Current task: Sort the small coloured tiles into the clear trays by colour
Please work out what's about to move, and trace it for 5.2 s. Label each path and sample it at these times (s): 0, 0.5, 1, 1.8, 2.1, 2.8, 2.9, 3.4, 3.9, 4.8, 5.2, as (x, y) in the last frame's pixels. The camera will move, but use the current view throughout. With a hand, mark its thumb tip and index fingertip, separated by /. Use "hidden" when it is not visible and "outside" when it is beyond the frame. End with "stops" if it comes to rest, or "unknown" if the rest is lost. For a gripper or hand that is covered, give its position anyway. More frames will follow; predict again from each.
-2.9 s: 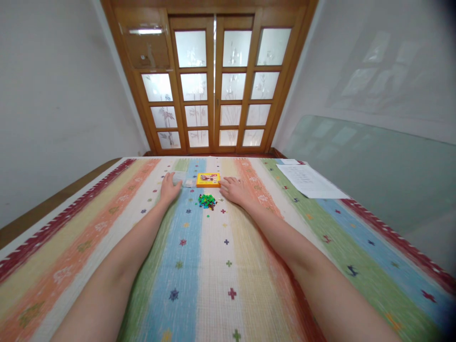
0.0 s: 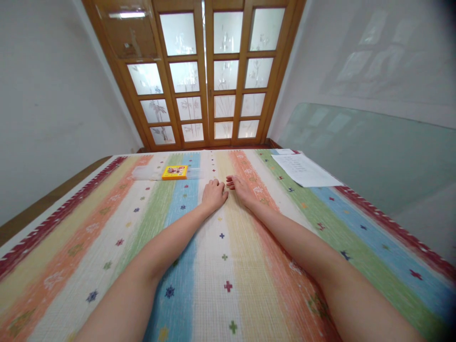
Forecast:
left hand: (228, 192)/(225, 190) (224, 189)/(224, 190) (215, 191)/(214, 191) (190, 189)/(189, 190) (170, 189)/(168, 191) (159, 189)/(156, 189) (159, 190)/(155, 188) (157, 188)/(156, 187) (154, 187)/(154, 188) (152, 185)/(152, 188) (156, 185)/(155, 186)
right hand: (233, 176)/(226, 180) (233, 177)/(227, 180) (233, 177)/(227, 181) (232, 178)/(226, 182) (230, 178)/(225, 183) (206, 201)/(204, 190) (205, 200)/(203, 189) (204, 189)/(203, 178) (194, 183)/(196, 173) (195, 186)/(197, 174) (219, 207)/(216, 194)

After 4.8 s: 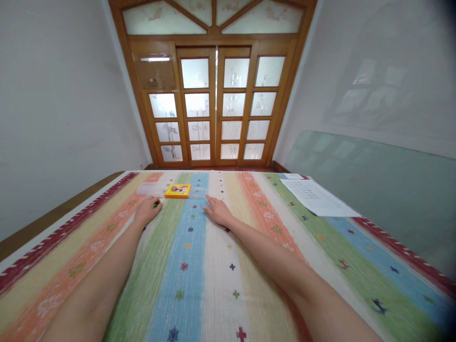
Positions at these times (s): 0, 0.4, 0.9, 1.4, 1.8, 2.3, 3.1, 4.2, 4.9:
pile of small coloured tiles: (156, 203) (157, 204) (149, 210) stops
left hand: (162, 204)/(160, 206) (165, 204)/(164, 204) (223, 228)/(221, 214) (224, 236)/(222, 217) (225, 238)/(223, 218) unknown
right hand: (205, 207)/(207, 195) (230, 233)/(226, 218) (230, 230)/(229, 216) (229, 232)/(228, 216) stops

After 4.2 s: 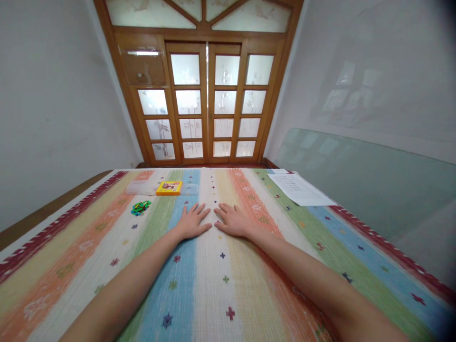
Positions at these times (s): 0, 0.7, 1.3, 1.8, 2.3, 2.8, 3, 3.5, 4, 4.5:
left hand: (211, 226)/(210, 210) (206, 223)/(201, 208) (203, 220)/(197, 206) unknown

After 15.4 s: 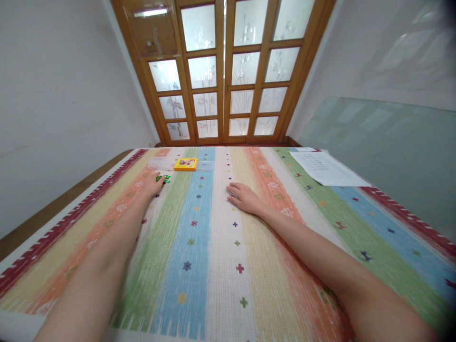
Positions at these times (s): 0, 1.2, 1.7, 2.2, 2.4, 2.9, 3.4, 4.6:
yellow cardboard box: (185, 164) (185, 164) (185, 164) (185, 164) (185, 164) (185, 164) (185, 164) (204, 164)
large clear plastic tray: (161, 163) (161, 163) (161, 163) (161, 163) (161, 163) (163, 163) (166, 163) (182, 165)
pile of small coloured tiles: (163, 180) (223, 191) (223, 191) (225, 194) (220, 194) stops
left hand: (165, 178)/(162, 175) (227, 193)/(232, 191) (224, 193)/(223, 184) (225, 191)/(226, 180) (192, 170)/(190, 161) unknown
right hand: (229, 198)/(226, 189) (236, 187)/(232, 185) (241, 181)/(238, 182) (242, 181)/(238, 181) (241, 181)/(237, 182) (239, 182)/(236, 182) (238, 183)/(236, 182) (208, 171)/(210, 161)

